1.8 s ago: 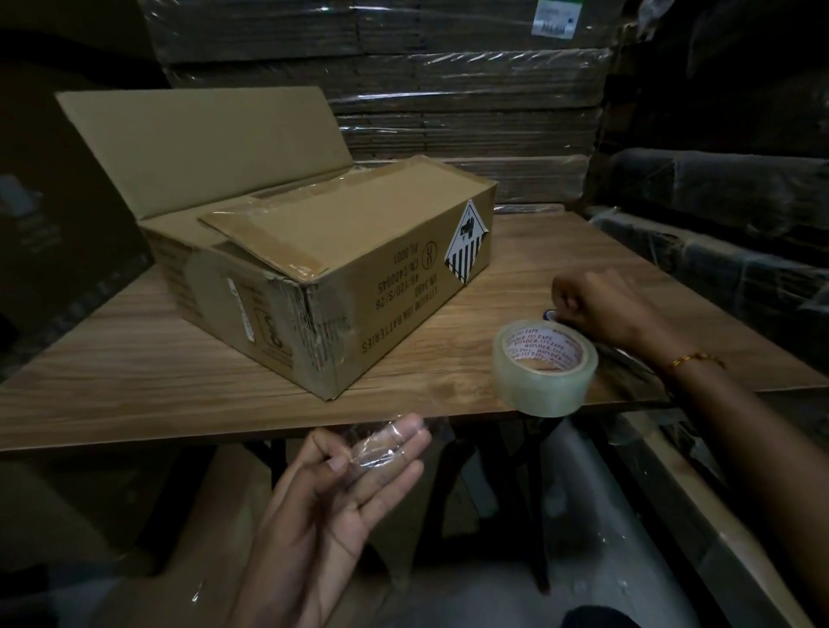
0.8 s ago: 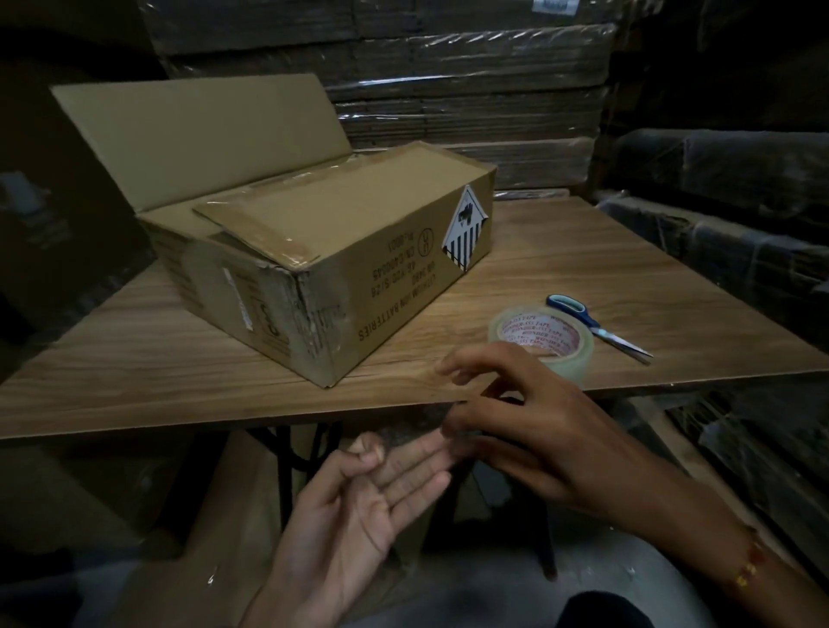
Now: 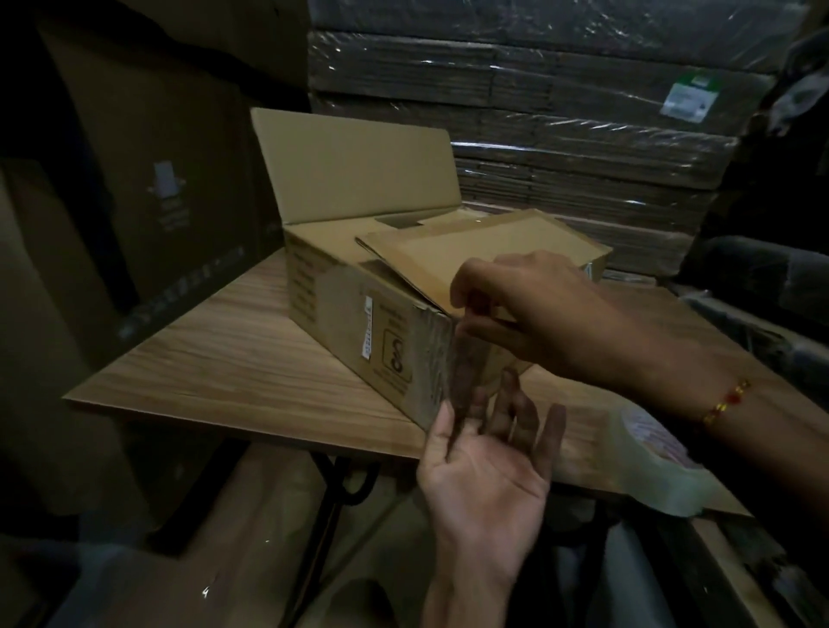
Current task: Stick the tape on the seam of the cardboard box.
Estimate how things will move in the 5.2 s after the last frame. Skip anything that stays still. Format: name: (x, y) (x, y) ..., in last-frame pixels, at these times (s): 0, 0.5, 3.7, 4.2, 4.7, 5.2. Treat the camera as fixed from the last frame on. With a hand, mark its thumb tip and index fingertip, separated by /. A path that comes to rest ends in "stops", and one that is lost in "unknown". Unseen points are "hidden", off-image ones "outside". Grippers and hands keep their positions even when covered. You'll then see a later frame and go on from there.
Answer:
strip of clear tape: (462, 366) (458, 370) (446, 365) (443, 373) stops
left hand: (455, 397)/(497, 383) (462, 396)/(493, 401) unknown
right hand: (462, 325)/(454, 305) (462, 344)/(445, 316) (459, 325)/(449, 302) (439, 336)/(444, 308) stops

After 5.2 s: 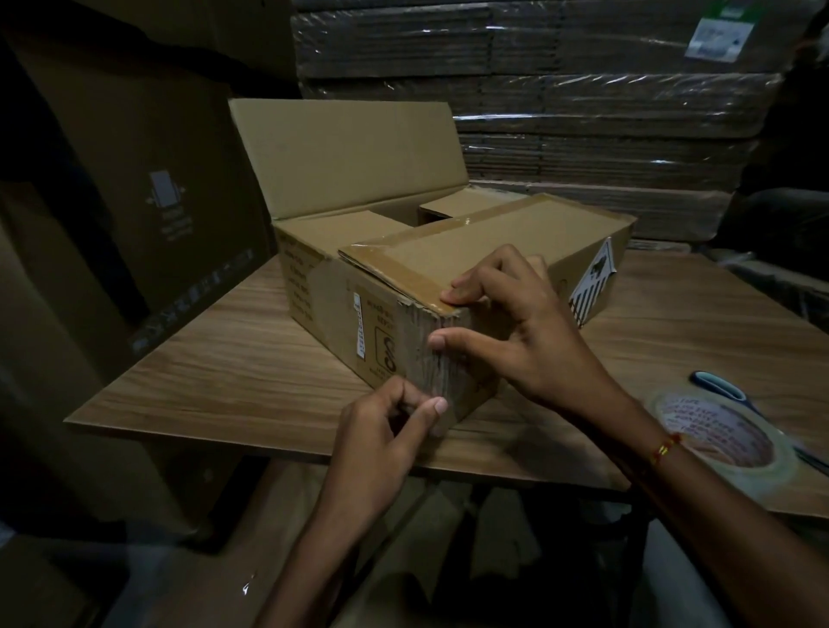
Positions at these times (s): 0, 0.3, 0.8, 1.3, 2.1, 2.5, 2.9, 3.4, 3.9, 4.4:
left hand: (441, 402)/(430, 425) (445, 395)/(422, 414) (447, 401)/(413, 422) (453, 411)/(414, 426) (452, 410)/(414, 425) (439, 408)/(415, 402) (430, 402)/(421, 408) (428, 399)/(423, 405) (423, 400)/(422, 404) (389, 376)/(385, 386)
right hand: (434, 334)/(442, 302) (436, 332)/(443, 305) (435, 336)/(442, 303) (459, 326)/(447, 296) (456, 329)/(453, 278) (444, 363)/(454, 281) (441, 374)/(454, 280) (440, 388)/(451, 279) (436, 395)/(450, 282) (443, 366)/(449, 286)

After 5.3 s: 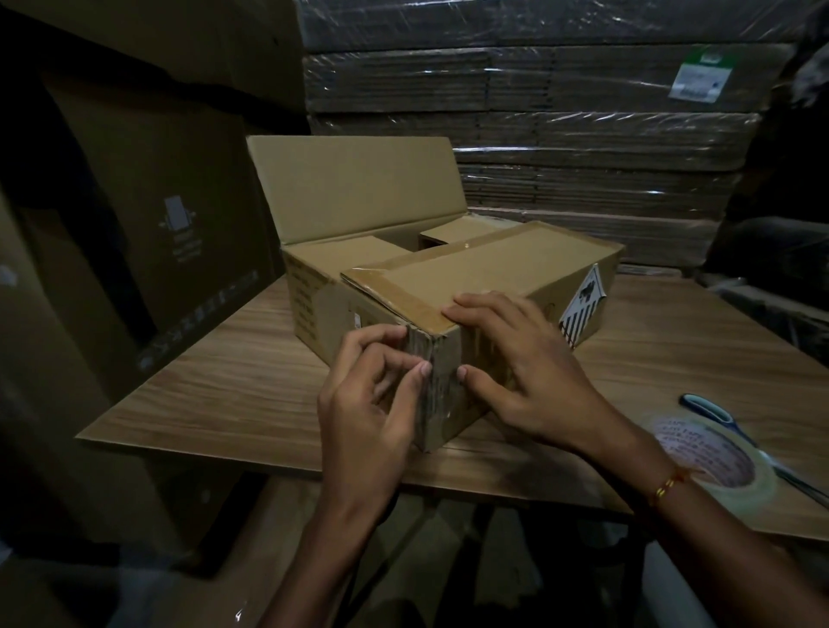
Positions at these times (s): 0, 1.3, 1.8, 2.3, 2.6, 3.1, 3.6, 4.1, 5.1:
strip of clear tape: (438, 388) (432, 389) (433, 389) (432, 389) (430, 389) (431, 387) (426, 393) (419, 392) (427, 391)
left hand: (420, 366)/(421, 369) (414, 358)/(414, 361) (413, 360)/(413, 359) (411, 358)/(412, 357) (411, 359)/(411, 357) (409, 360)/(409, 359) (411, 355)/(409, 354) (411, 342)/(412, 339) (415, 396)/(407, 407)
right hand: (462, 365)/(447, 308) (443, 342)/(443, 313) (434, 371)/(443, 309) (446, 359)/(438, 312) (448, 350)/(443, 306) (427, 408)/(449, 303) (422, 345)/(441, 314) (420, 332)/(444, 319) (417, 332)/(447, 322)

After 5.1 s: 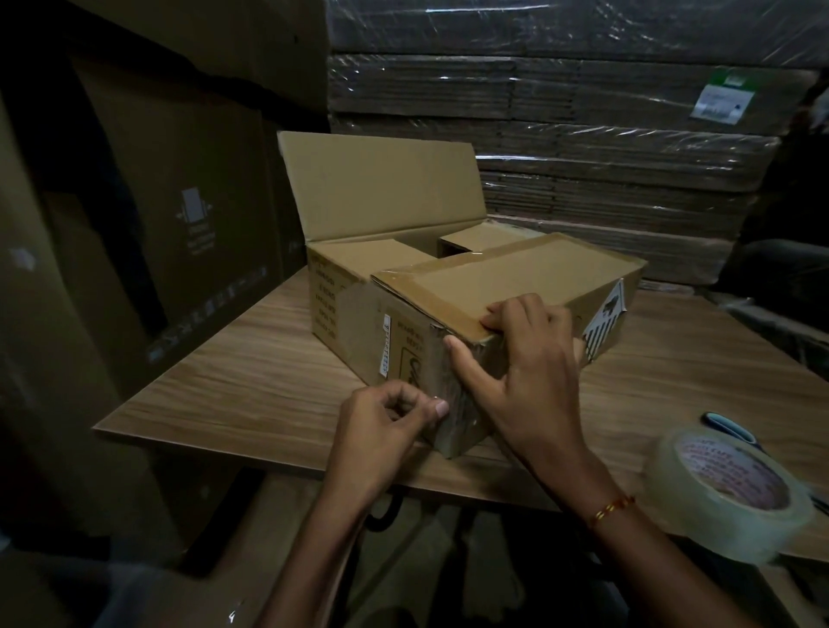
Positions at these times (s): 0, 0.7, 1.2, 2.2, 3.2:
strip of clear tape: (461, 398) (450, 384) (465, 385) (501, 400) hidden
brown cardboard box: (460, 317) (460, 317) (461, 316) (480, 318) (473, 297)
left hand: (444, 402)/(435, 413) (434, 429)/(414, 428) (481, 390)/(463, 283) (333, 265)/(298, 246) (371, 267)/(368, 264)
right hand: (455, 337)/(482, 329) (422, 407)/(477, 298) (451, 418)/(503, 305) (473, 457)/(571, 333) (579, 307)/(578, 302)

